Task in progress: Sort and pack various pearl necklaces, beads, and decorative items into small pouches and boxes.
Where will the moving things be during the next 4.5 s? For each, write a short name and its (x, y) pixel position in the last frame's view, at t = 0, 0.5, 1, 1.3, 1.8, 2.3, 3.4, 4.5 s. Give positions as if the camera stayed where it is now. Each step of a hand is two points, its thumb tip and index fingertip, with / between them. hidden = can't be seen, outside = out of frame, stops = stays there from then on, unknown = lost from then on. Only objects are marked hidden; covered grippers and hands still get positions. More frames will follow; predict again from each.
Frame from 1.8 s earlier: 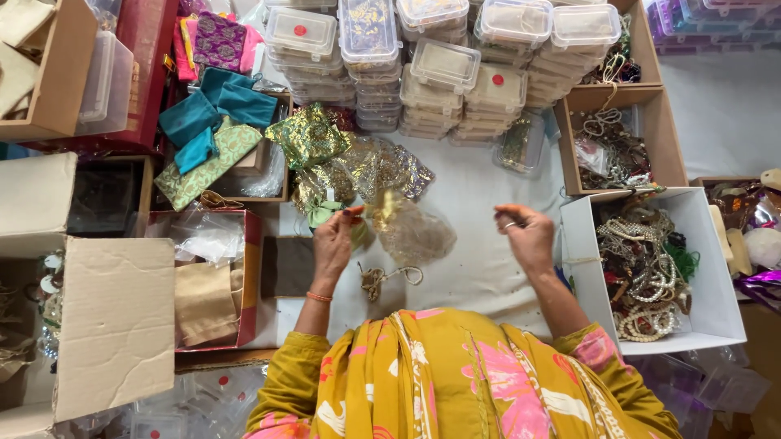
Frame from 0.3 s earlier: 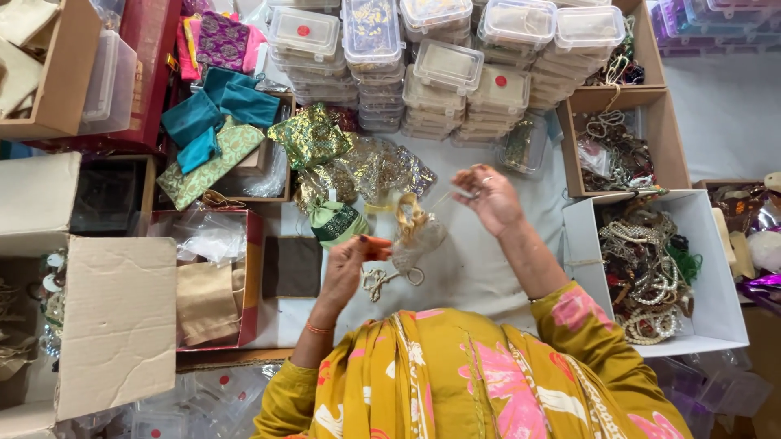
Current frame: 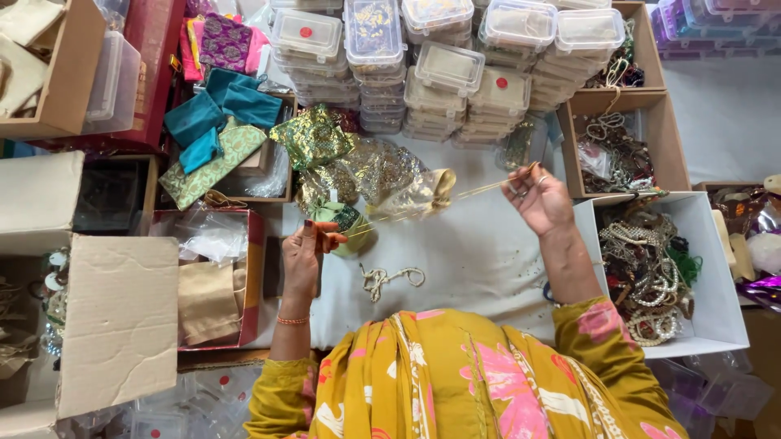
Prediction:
sheer gold drawstring pouch: (415, 198) (412, 173) (413, 174) (392, 177) (400, 237) (331, 172) (327, 154) (327, 154)
left hand: (310, 223)/(336, 228) (329, 219)/(327, 201) (343, 233)/(345, 219) (344, 240)/(342, 224) (398, 261)/(399, 242) (320, 185)/(300, 163) (343, 232)/(335, 206) (263, 214)/(246, 202)
right hand: (537, 164)/(529, 170) (521, 171)/(517, 165) (431, 176)/(447, 156) (411, 180)/(409, 177) (413, 230)/(407, 226) (438, 227)/(431, 227) (450, 243)/(444, 244) (451, 241)/(446, 243)

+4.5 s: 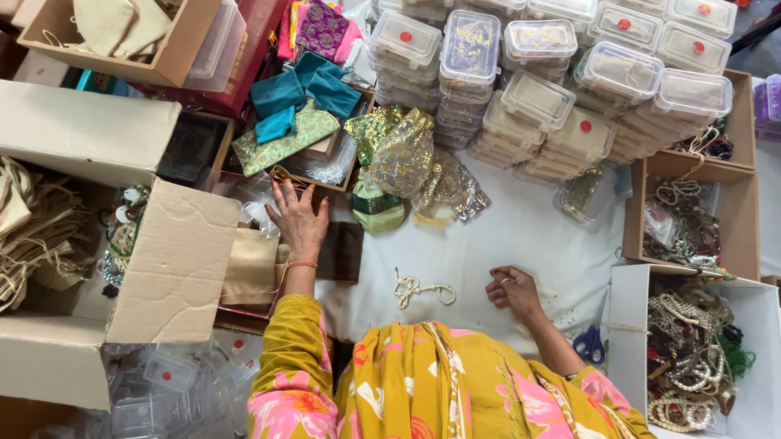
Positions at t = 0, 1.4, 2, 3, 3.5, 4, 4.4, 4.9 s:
short woven pearl band: hidden hidden (659, 319) (652, 289) (594, 289) stops
silver multi-strand necklace: hidden hidden hidden hidden hidden (774, 320) outside (611, 293)
left hand: (326, 201)/(313, 186) (434, 266)/(441, 250) (432, 269)/(438, 251) (458, 286)/(461, 265) (457, 294)/(466, 269) (490, 283)/(492, 263) (561, 316)/(573, 288) (551, 299)/(565, 280)
right hand: (497, 272)/(491, 273) (647, 316)/(680, 307) (676, 345)/(678, 326) (660, 297)/(677, 276) (682, 308)/(677, 294) outside outside (671, 297)/(685, 279)

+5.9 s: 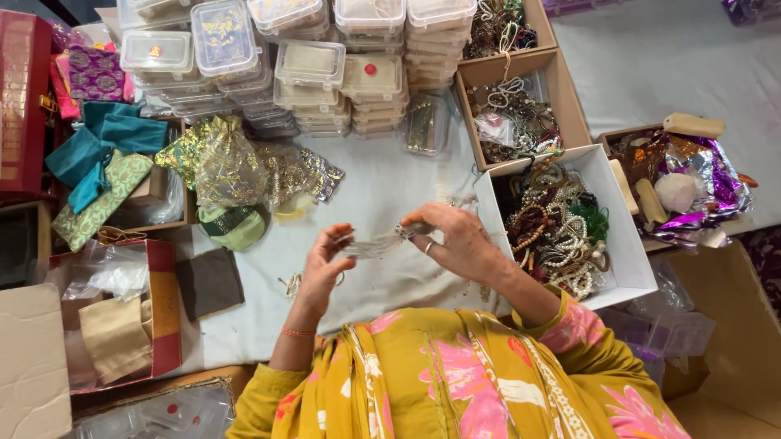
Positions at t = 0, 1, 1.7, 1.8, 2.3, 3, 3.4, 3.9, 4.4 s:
silver multi-strand necklace: (381, 241) (368, 251) (381, 259) (376, 270) (395, 265) (389, 259) (422, 195) (432, 189) (432, 189)
left hand: (350, 256)/(349, 226) (363, 234)/(375, 229) (354, 234)/(381, 228) (359, 235)/(381, 232) (380, 245)/(392, 243) (379, 242)/(389, 238) (348, 249)/(354, 244) (349, 257)/(356, 251) (345, 258)/(350, 253)
right hand: (414, 239)/(407, 224) (400, 219)/(386, 221) (388, 232)/(380, 240) (382, 243)/(377, 249) (398, 229)/(378, 240) (394, 231)/(375, 239) (425, 177)/(416, 179) (448, 172)/(440, 171) (540, 199)/(538, 191)

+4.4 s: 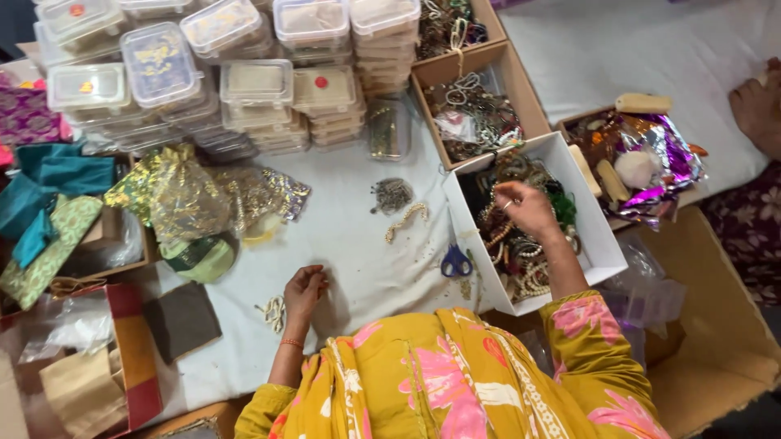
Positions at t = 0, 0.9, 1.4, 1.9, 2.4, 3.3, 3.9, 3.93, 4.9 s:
dark red bead necklace: hidden (574, 181) (605, 162) (352, 268) (358, 257) (365, 260) (338, 275) (335, 271) (348, 275)
left hand: (317, 274)/(322, 268) (316, 273)/(321, 267) (347, 254)/(355, 248) (335, 239)/(365, 230) (338, 238)/(356, 230) (358, 256)/(366, 245) (328, 247)/(344, 239) (328, 247)/(342, 240) (338, 250)/(355, 245)
right hand: (503, 193)/(500, 186) (596, 169)/(599, 160) (675, 114)/(710, 113) (373, 252)/(368, 243) (381, 227)/(359, 243) (374, 232)/(354, 241) (339, 267)/(339, 263) (341, 267)/(341, 262) (353, 252)/(345, 258)

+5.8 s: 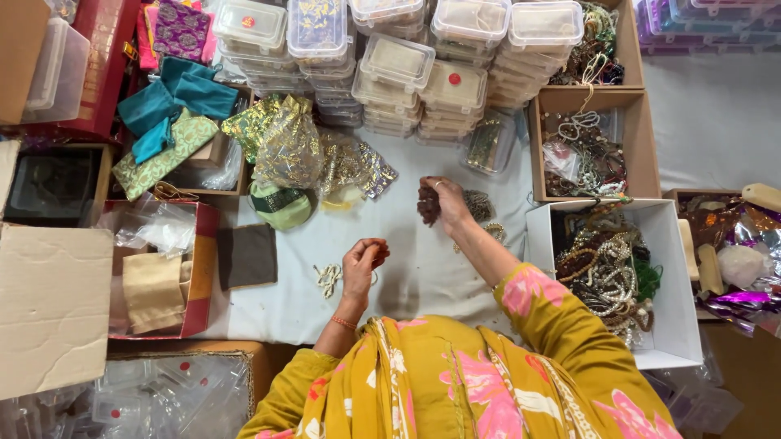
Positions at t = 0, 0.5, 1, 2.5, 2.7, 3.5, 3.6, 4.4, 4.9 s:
dark red bead necklace: (428, 204) (414, 194) stops
dark red bead necklace: hidden hidden hidden (744, 241) (689, 248) (401, 254) (403, 251) (407, 251) (429, 250)
left hand: (375, 245)/(384, 243) (369, 251)/(378, 249) (389, 251)/(398, 249) (404, 243)/(413, 242) (418, 242)/(428, 243) (392, 224)/(409, 226) (394, 222)/(411, 223) (399, 229)/(416, 226) (402, 238)/(414, 236)
right hand: (430, 180)/(421, 185) (500, 200)/(492, 195) (559, 266)/(562, 252) outside outside (441, 222)/(438, 214) (444, 225)/(436, 221) (443, 226)/(435, 223) (437, 229)/(422, 234)

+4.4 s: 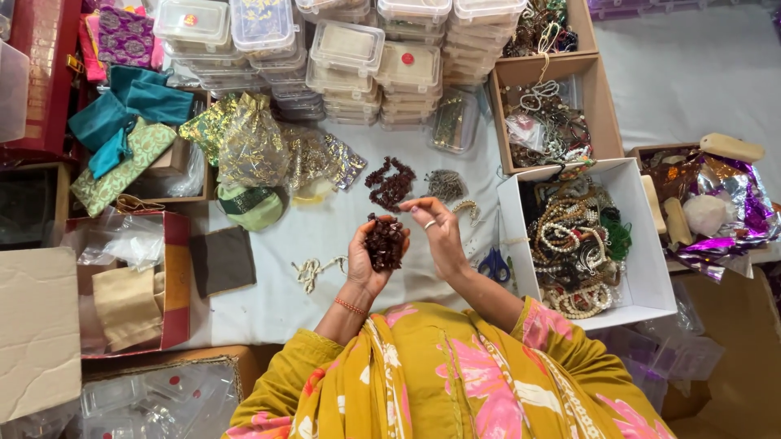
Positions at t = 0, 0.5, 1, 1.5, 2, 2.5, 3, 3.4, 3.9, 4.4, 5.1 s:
dark red bead necklace: (384, 243) (408, 240) (397, 241) (403, 244) stops
left hand: (372, 222)/(388, 217) (374, 230)/(386, 228) (370, 247)/(378, 245) (382, 245)/(387, 229) (371, 245)/(377, 237) (358, 247)/(365, 243) (360, 247)/(368, 241) (365, 250)/(370, 244) (240, 219)/(241, 211) (174, 182)/(168, 180) (173, 185)/(175, 186)
right hand: (413, 215)/(404, 212) (411, 218)/(397, 224) (392, 246)/(393, 232) (417, 232)/(408, 223) (430, 219)/(422, 209) (569, 215)/(584, 201) (558, 202)/(576, 179) (426, 248)/(424, 241) (396, 271)/(401, 269) (396, 268)/(400, 267) (385, 258)/(387, 257)

